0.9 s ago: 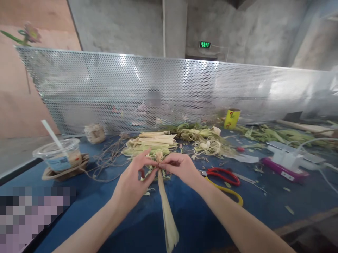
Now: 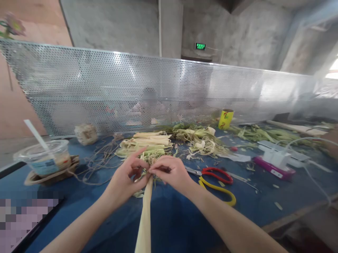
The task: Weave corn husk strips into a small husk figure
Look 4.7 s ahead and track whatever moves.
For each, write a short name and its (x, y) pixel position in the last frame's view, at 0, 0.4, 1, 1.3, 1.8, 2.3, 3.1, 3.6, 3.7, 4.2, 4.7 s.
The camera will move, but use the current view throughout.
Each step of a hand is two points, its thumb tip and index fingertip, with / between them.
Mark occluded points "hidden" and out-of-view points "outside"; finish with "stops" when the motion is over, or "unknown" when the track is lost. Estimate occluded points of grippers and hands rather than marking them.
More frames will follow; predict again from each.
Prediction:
tied bundle of pale corn husk strips: (146, 204) (137, 204) (136, 205) (105, 205) (125, 214) (142, 209) (162, 201) (150, 207) (148, 207) (160, 215) (163, 228)
left hand: (150, 172)/(147, 148) (152, 171)/(141, 152) (149, 172)/(145, 155) (147, 182)/(152, 165) (148, 187)/(155, 168) (150, 181)/(145, 154) (146, 172)/(133, 145) (146, 167)/(138, 159) (146, 167)/(135, 161) (148, 182)/(140, 167) (155, 198)/(150, 147)
right hand: (150, 171)/(149, 173) (151, 171)/(147, 172) (155, 173)/(147, 175) (157, 182)/(149, 183) (156, 184)/(149, 186) (154, 178)/(149, 181) (155, 171)/(149, 172) (151, 173)/(150, 176) (151, 173)/(150, 175) (153, 183)/(155, 186) (155, 201)/(155, 204)

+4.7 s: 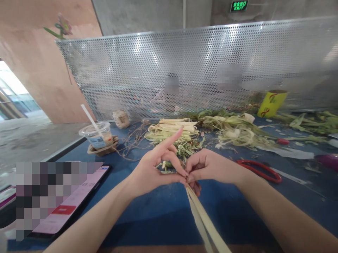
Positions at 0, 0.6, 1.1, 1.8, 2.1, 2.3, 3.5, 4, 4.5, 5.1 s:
tied bundle of pale corn husk strips: (199, 209) (182, 199) (182, 198) (184, 197) (184, 198) (186, 198) (205, 197) (186, 155) (183, 156) (181, 163)
left hand: (188, 179)/(182, 128) (180, 164)/(171, 123) (178, 164)/(162, 121) (182, 169)/(191, 153) (177, 163)/(194, 152) (179, 159)/(188, 150) (178, 167)/(179, 167) (178, 155)/(181, 158) (180, 155)/(166, 119) (178, 160)/(166, 123)
right hand: (188, 182)/(188, 185) (182, 171)/(184, 170) (182, 164)/(184, 171) (185, 159)/(187, 162) (186, 161)/(186, 164) (185, 161)/(186, 162) (186, 168)/(188, 168) (191, 158)/(188, 160) (191, 162)/(185, 163) (189, 167)/(182, 166)

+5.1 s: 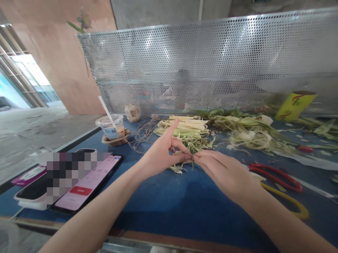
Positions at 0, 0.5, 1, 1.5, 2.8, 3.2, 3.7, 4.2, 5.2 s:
tied bundle of pale corn husk strips: (194, 159) (190, 163) (188, 165) (191, 165) (229, 186) (231, 185) (223, 172) (204, 152) (205, 161)
left hand: (192, 156)/(180, 118) (187, 162)/(181, 124) (183, 167)/(182, 133) (189, 169)/(189, 168) (191, 167)/(188, 173) (191, 168)/(189, 174) (187, 152)/(191, 154) (192, 151)/(183, 148) (186, 147)/(189, 141)
right hand: (203, 163)/(194, 162) (193, 163)/(196, 166) (191, 166)/(196, 170) (194, 163)/(197, 166) (201, 169)/(207, 176) (204, 167)/(208, 174) (204, 160)/(202, 163) (198, 155)/(203, 156) (198, 159)/(204, 161)

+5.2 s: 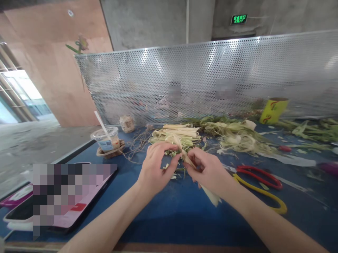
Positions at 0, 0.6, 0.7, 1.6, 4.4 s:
tied bundle of pale corn husk strips: (192, 167) (190, 167) (190, 167) (187, 159) (202, 173)
scissors with red and yellow handles: (254, 183) (254, 183) (254, 183) (254, 183) (238, 195)
left hand: (175, 155)/(177, 150) (175, 150)/(174, 145) (175, 152)/(176, 146) (183, 156)/(183, 154) (180, 160)/(180, 160)
right hand: (187, 165)/(192, 167) (186, 166)/(193, 169) (186, 167)/(192, 170) (189, 164)/(190, 168) (210, 185)/(226, 206)

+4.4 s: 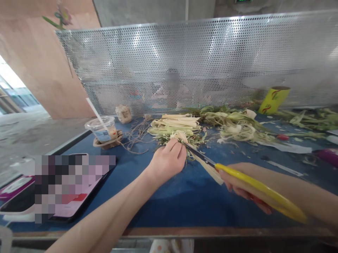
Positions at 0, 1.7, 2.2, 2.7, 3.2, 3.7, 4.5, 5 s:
tied bundle of pale corn husk strips: (203, 162) (208, 173) (217, 165) (187, 127) (183, 134) (184, 138) (190, 150) (200, 157)
scissors with red and yellow handles: (243, 181) (296, 197) (259, 168) (269, 169) stops
left hand: (183, 149)/(182, 149) (234, 132)/(244, 116) (210, 162)/(216, 166) (185, 127)/(188, 125) (186, 143)/(188, 140) (182, 138)/(183, 138) (164, 128)/(185, 136) (186, 156)/(189, 148)
right hand: (213, 172)/(229, 191) (283, 191)/(304, 210) (250, 155)/(253, 159) (189, 143)/(185, 143) (188, 149)/(189, 153) (195, 138)/(192, 146) (194, 151)/(196, 154) (195, 150)/(197, 150)

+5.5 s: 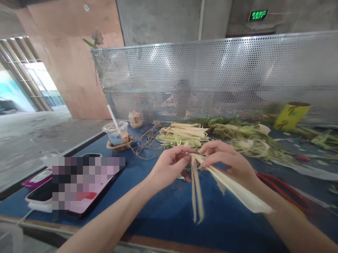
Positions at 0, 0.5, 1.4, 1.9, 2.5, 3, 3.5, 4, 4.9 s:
tied bundle of pale corn husk strips: (209, 169) (209, 167) (208, 177) (206, 162) (208, 148) (192, 153) (192, 163) (194, 165) (193, 170)
left hand: (194, 156)/(198, 154) (197, 162)/(196, 155) (196, 166)/(188, 156) (179, 140)/(185, 148) (169, 156)/(186, 143) (194, 155)/(188, 165) (197, 158)/(200, 173) (202, 154)/(216, 175) (201, 164)/(201, 187)
right hand: (210, 164)/(204, 170) (207, 163)/(204, 163) (204, 164)/(198, 167) (203, 165)/(201, 162) (223, 137)/(219, 135) (192, 150)/(184, 154) (191, 146)/(180, 146) (195, 145)/(188, 143) (193, 152)/(189, 149)

